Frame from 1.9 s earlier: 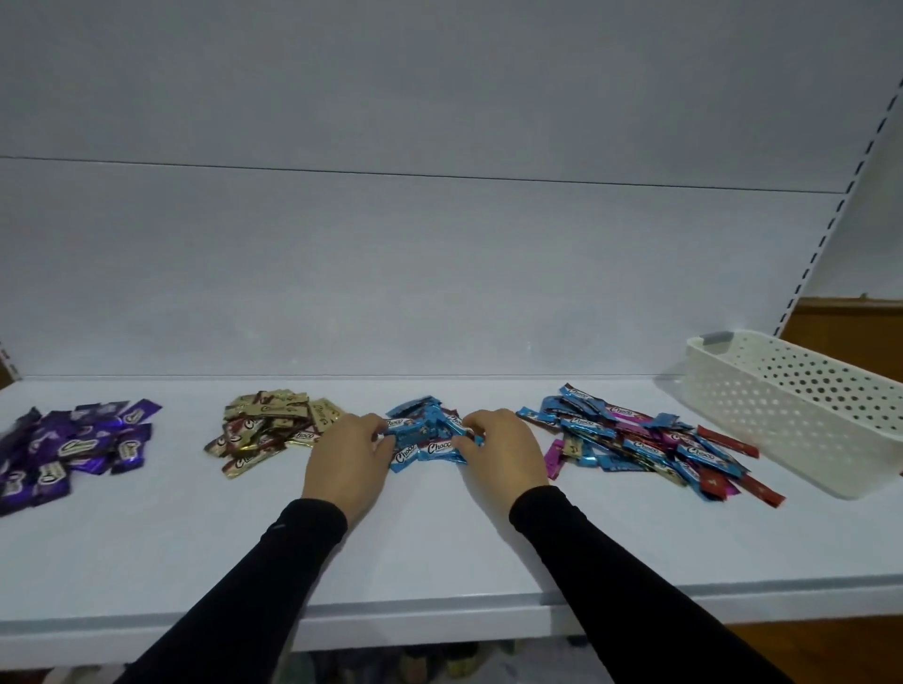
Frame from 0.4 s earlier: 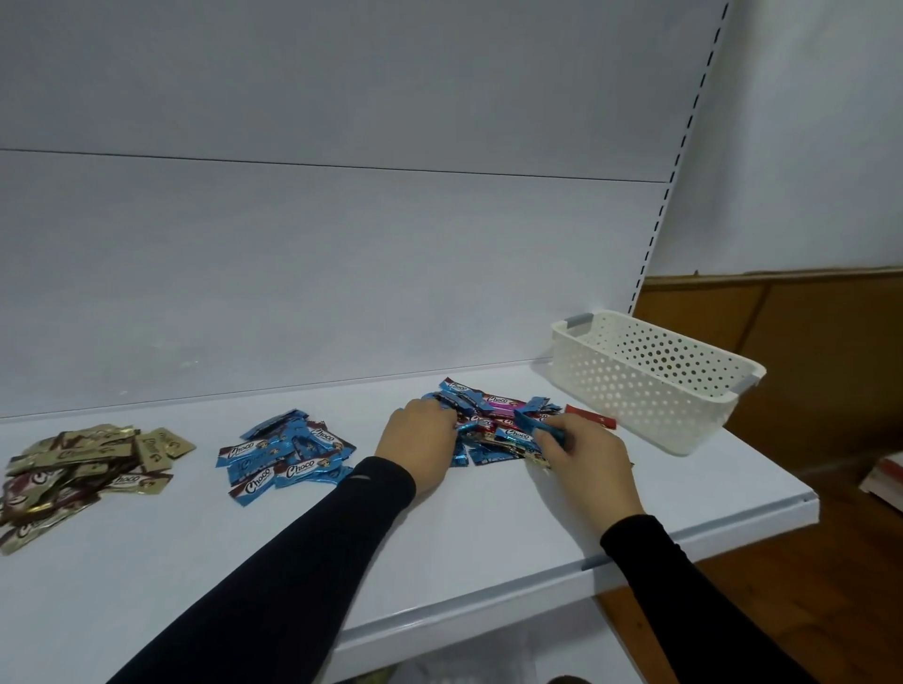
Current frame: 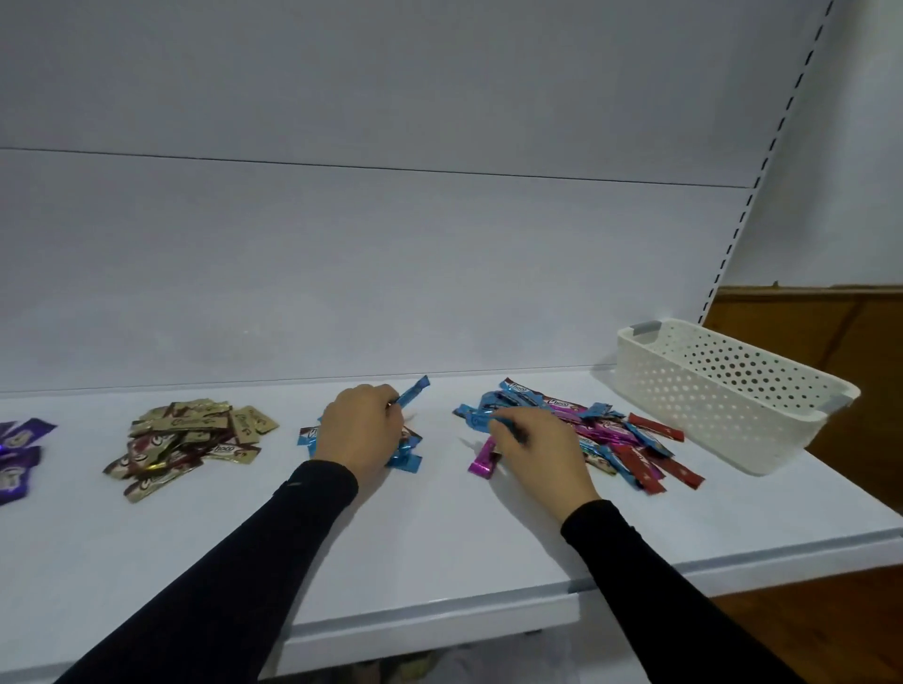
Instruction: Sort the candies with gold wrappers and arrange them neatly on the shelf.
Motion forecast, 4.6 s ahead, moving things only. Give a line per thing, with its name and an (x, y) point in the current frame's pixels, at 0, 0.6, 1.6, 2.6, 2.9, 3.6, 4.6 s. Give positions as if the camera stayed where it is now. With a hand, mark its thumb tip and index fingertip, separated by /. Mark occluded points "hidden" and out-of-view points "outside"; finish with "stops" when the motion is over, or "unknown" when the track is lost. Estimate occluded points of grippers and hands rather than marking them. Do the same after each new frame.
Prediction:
blue candy packet: (411, 392) (365, 411) hidden hidden hidden hidden hidden
blue candy packet: hidden hidden hidden (485, 420) (465, 415) (479, 413) hidden
left hand: (386, 400)/(388, 408) (351, 406)/(354, 412) (506, 394)/(512, 401) (346, 393)/(353, 396) (410, 397)/(415, 383) (472, 409)/(459, 413) (358, 383)/(374, 379)
right hand: (495, 422)/(488, 416) (417, 409)/(418, 398) (549, 390)/(544, 404) (396, 407)/(391, 402) (462, 416)/(468, 418) (511, 379)/(508, 402) (454, 384)/(450, 391)

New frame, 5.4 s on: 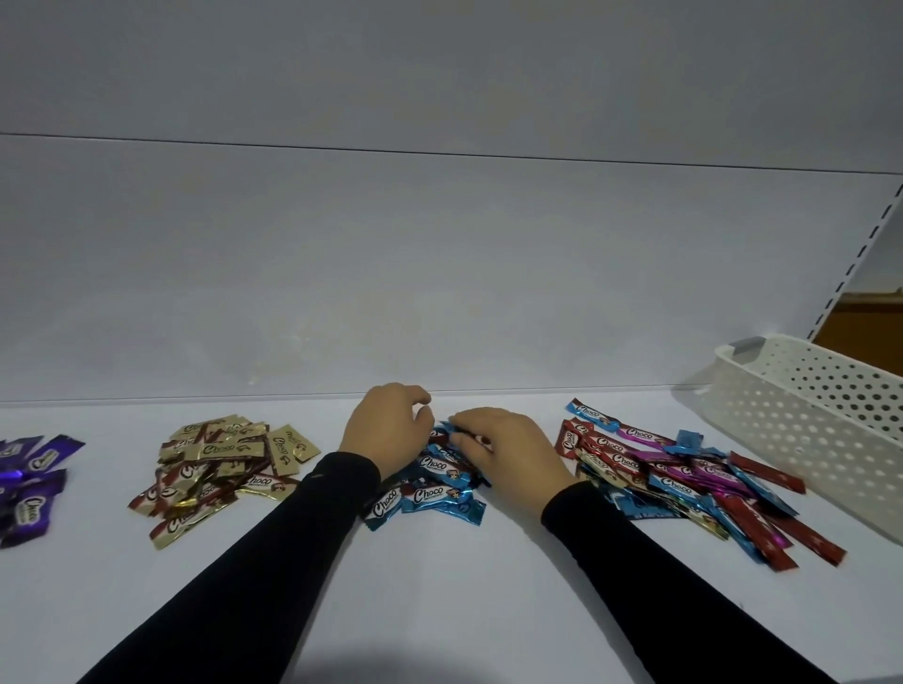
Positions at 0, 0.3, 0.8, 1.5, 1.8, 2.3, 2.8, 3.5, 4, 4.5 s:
blue candy packet: hidden hidden (692, 440) (671, 423) (685, 417) (522, 432) hidden hidden hidden hidden
blue candy packet: (593, 415) (593, 415) (593, 415) (607, 420) (606, 416) (457, 396) hidden hidden hidden hidden
blue candy packet: hidden hidden hidden hidden hidden hidden hidden (680, 495) (679, 507) (640, 461)
blue candy packet: hidden hidden hidden hidden hidden hidden hidden hidden (744, 526) (706, 483)
left hand: (423, 402)/(426, 394) (431, 429)/(414, 432) (487, 411)/(472, 396) (607, 414)/(592, 397) (597, 415)/(587, 404) (445, 396)/(447, 392) (425, 411)/(425, 398) (663, 489)/(660, 488) (670, 497)/(667, 496) (622, 458)/(626, 453)
right hand: (453, 433)/(448, 428) (478, 427)/(473, 411) (671, 424)/(689, 441) (680, 429)/(672, 420) (691, 422)/(684, 414) (530, 433)/(526, 421) (533, 438)/(529, 424) (741, 519)/(740, 544) (741, 531)/(734, 530) (728, 489)/(712, 497)

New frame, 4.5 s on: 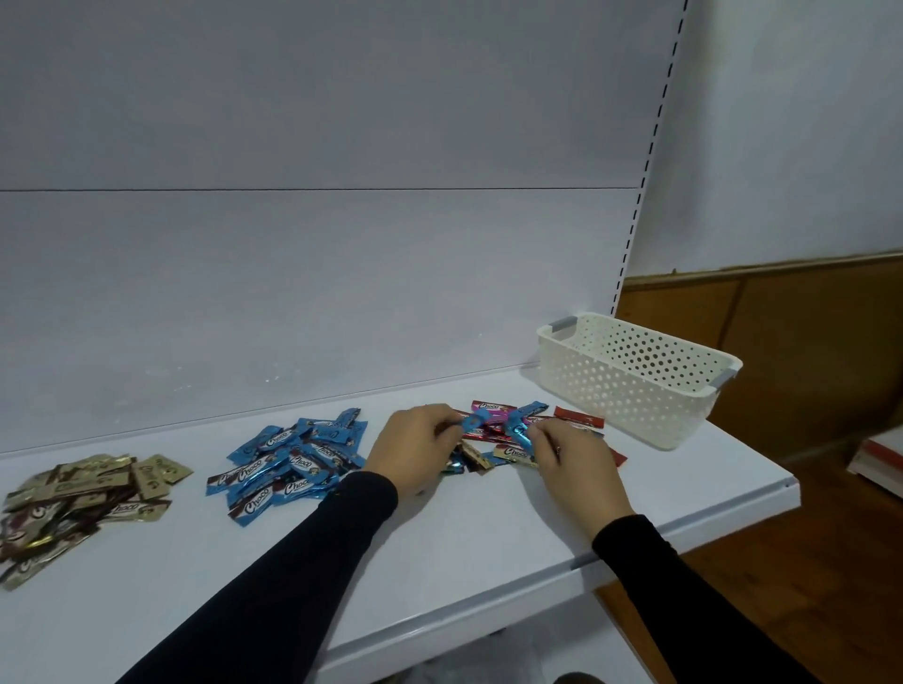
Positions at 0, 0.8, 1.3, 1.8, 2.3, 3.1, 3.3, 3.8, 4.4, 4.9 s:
blue candy packet: (471, 422) (279, 462) hidden hidden hidden hidden hidden hidden hidden hidden
blue candy packet: (521, 429) (307, 465) hidden hidden hidden hidden hidden hidden hidden hidden
blue candy packet: hidden hidden hidden (482, 461) (477, 466) (399, 464) (346, 440) (328, 434) hidden hidden
gold candy packet: (440, 456) (440, 456) (440, 456) (439, 453) (378, 449) (261, 441) (266, 459) (257, 462) (248, 459) (269, 443)
left hand: (455, 421)/(463, 418) (260, 462)/(267, 476) (403, 453)/(404, 437) (441, 450)/(436, 464) (394, 441)/(402, 440) (245, 450)/(258, 444) (250, 486)/(274, 473) (227, 482)/(243, 459) (197, 451)/(214, 464) (265, 451)/(250, 450)
right hand: (533, 429)/(527, 439) (323, 468)/(319, 483) (461, 461)/(461, 448) (503, 438)/(497, 451) (471, 473)/(497, 486) (387, 464)/(384, 462) (351, 445)/(338, 430) (324, 434)/(326, 422) (301, 433)/(301, 431) (295, 457)/(304, 429)

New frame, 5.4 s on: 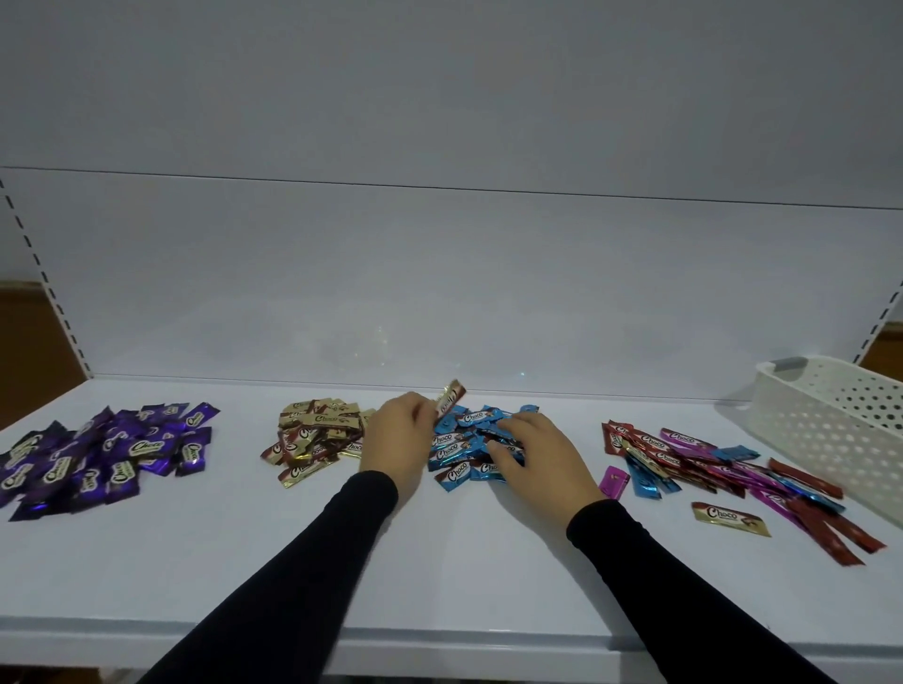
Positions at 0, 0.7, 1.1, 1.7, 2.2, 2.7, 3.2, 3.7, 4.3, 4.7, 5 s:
gold candy packet: (447, 401) (316, 422) (314, 432) (314, 432) (314, 432) (314, 432) (314, 432) (314, 432) (314, 432) (314, 432) hidden
blue candy packet: (642, 481) (642, 481) (645, 484) (649, 488) (645, 484) (671, 508) (643, 471) (637, 453) (624, 445) (652, 445) (688, 464)
blue candy packet: hidden hidden hidden (674, 487) (675, 462) (720, 475) (696, 486) (654, 452) (638, 447) (669, 446) (701, 465)
blue candy packet: (735, 453) (735, 453) (735, 453) (735, 453) (735, 453) (735, 453) (735, 453) (734, 444) (733, 433) (715, 460) (714, 471)
left hand: (423, 398)/(430, 417) (301, 426)/(306, 413) (473, 437)/(463, 425) (662, 493)/(643, 494) (654, 480)/(639, 488) (660, 516)/(671, 504) (631, 483)/(647, 473) (638, 458)/(637, 444) (627, 452)/(625, 439) (688, 458)/(670, 443) (714, 486)/(701, 460)
right hand: (491, 438)/(495, 419) (411, 460)/(417, 421) (557, 479)/(564, 450) (673, 496)/(684, 513) (705, 481)/(700, 497) (752, 483)/(745, 483) (732, 472)/(722, 482) (731, 434)/(722, 429) (733, 427)/(749, 461) (731, 437)/(711, 470) (789, 472)/(776, 495)

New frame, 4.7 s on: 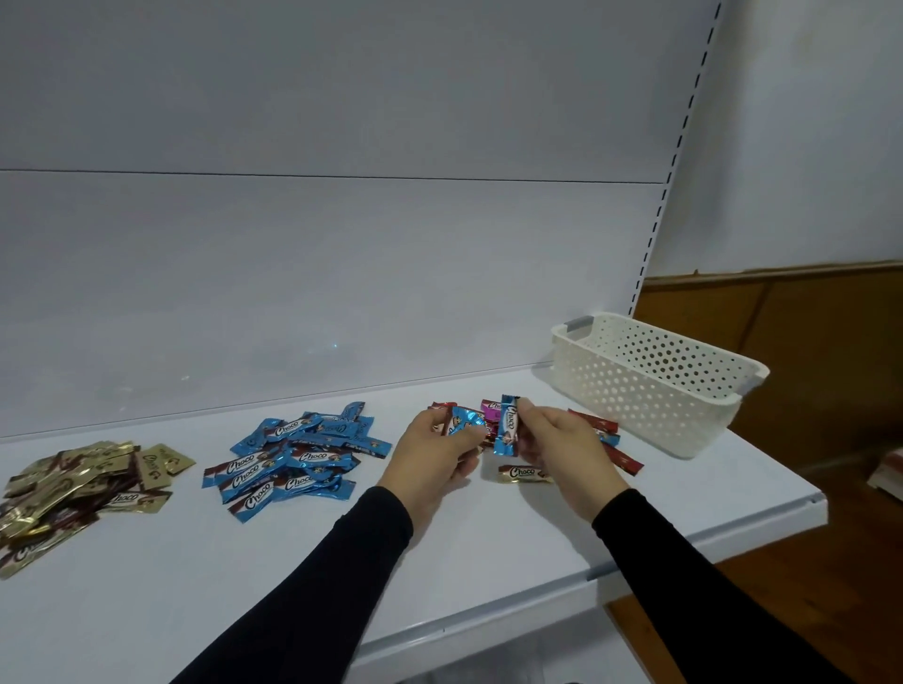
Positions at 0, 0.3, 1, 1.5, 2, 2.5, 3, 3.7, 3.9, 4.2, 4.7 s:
blue candy packet: (459, 422) (491, 433) (464, 435) (373, 435) hidden hidden hidden hidden hidden hidden hidden
blue candy packet: (470, 420) (498, 431) (469, 434) (382, 433) hidden hidden hidden hidden hidden hidden hidden
blue candy packet: (506, 424) (508, 435) (478, 440) (389, 438) hidden hidden hidden hidden hidden hidden hidden
blue candy packet: (607, 437) (597, 432) (577, 419) (398, 439) hidden hidden hidden hidden hidden hidden hidden
pink candy packet: (404, 488) (404, 488) (404, 488) (404, 488) (404, 488) (404, 488) (447, 468) (439, 442) (442, 432) (446, 427) (445, 444)
pink candy packet: hidden hidden hidden hidden hidden hidden (501, 412) (506, 395) (487, 406) (469, 450) (459, 455)
left hand: (484, 428)/(472, 416) (508, 449)/(498, 427) (474, 452)/(465, 423) (389, 436)/(386, 432) (296, 441)/(297, 418) (371, 433)/(373, 412) (435, 468)/(438, 467) (439, 444)/(442, 436) (446, 428)/(445, 425) (455, 428)/(459, 430) (455, 435)/(457, 440)
right hand: (517, 400)/(505, 435) (564, 422)/(558, 444) (592, 424)/(585, 434) (409, 455)/(402, 441) (377, 460)/(382, 433) (474, 438)/(471, 424) (517, 403)/(517, 389) (511, 397)/(508, 392) (489, 407)/(489, 402) (467, 434)/(465, 437) (534, 441)/(533, 435)

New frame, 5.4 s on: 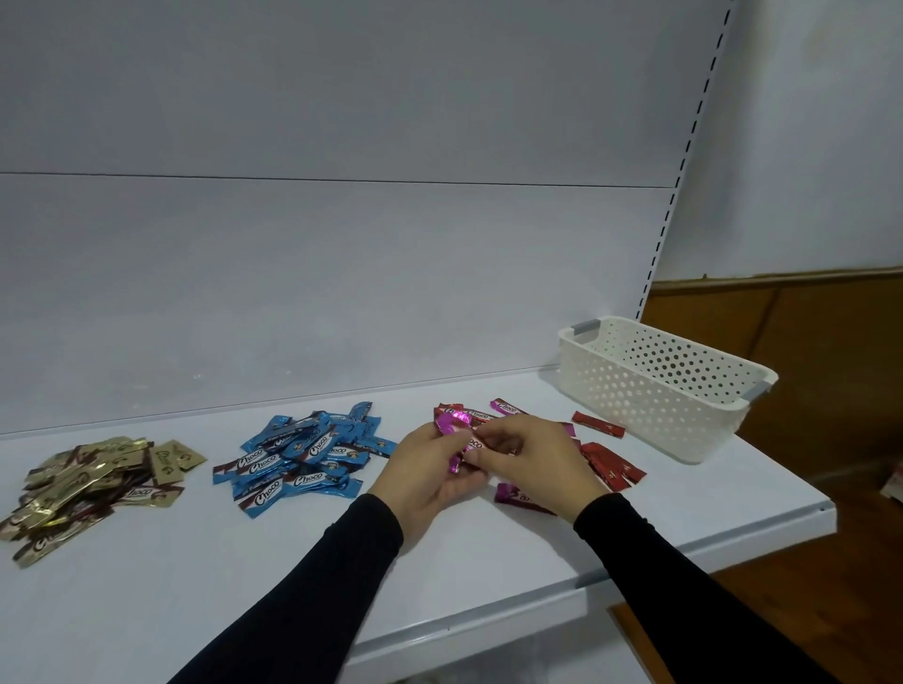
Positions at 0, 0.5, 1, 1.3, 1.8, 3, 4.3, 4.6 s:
pink candy packet: (449, 429) (443, 440) (440, 447) (452, 448) (491, 382) (528, 369) stops
pink candy packet: (460, 441) (462, 462) (453, 467) (465, 464) (499, 385) (513, 380) hidden hidden
pink candy packet: (466, 440) (456, 453) (450, 461) (462, 459) (497, 384) (514, 377) hidden hidden
pink candy packet: (521, 498) (521, 498) (528, 516) (508, 446) (495, 374) (512, 376) hidden hidden
pink candy packet: hidden hidden hidden hidden hidden (512, 424) (518, 383) (517, 387)
pink candy packet: hidden hidden hidden hidden hidden (550, 433) (558, 453) (550, 448)
left hand: (468, 435)/(482, 431) (454, 452)/(460, 438) (445, 450)/(457, 445) (465, 440)/(474, 446) (498, 387)/(501, 385) (504, 414)/(504, 414) (510, 373)/(510, 381) (509, 370)/(506, 371)
right hand: (466, 453)/(466, 435) (518, 483)/(526, 481) (518, 510)/(535, 504) (519, 441)/(516, 448) (532, 396)/(526, 405) (545, 430)/(541, 423) (545, 416)/(548, 419) (543, 451)/(553, 447)

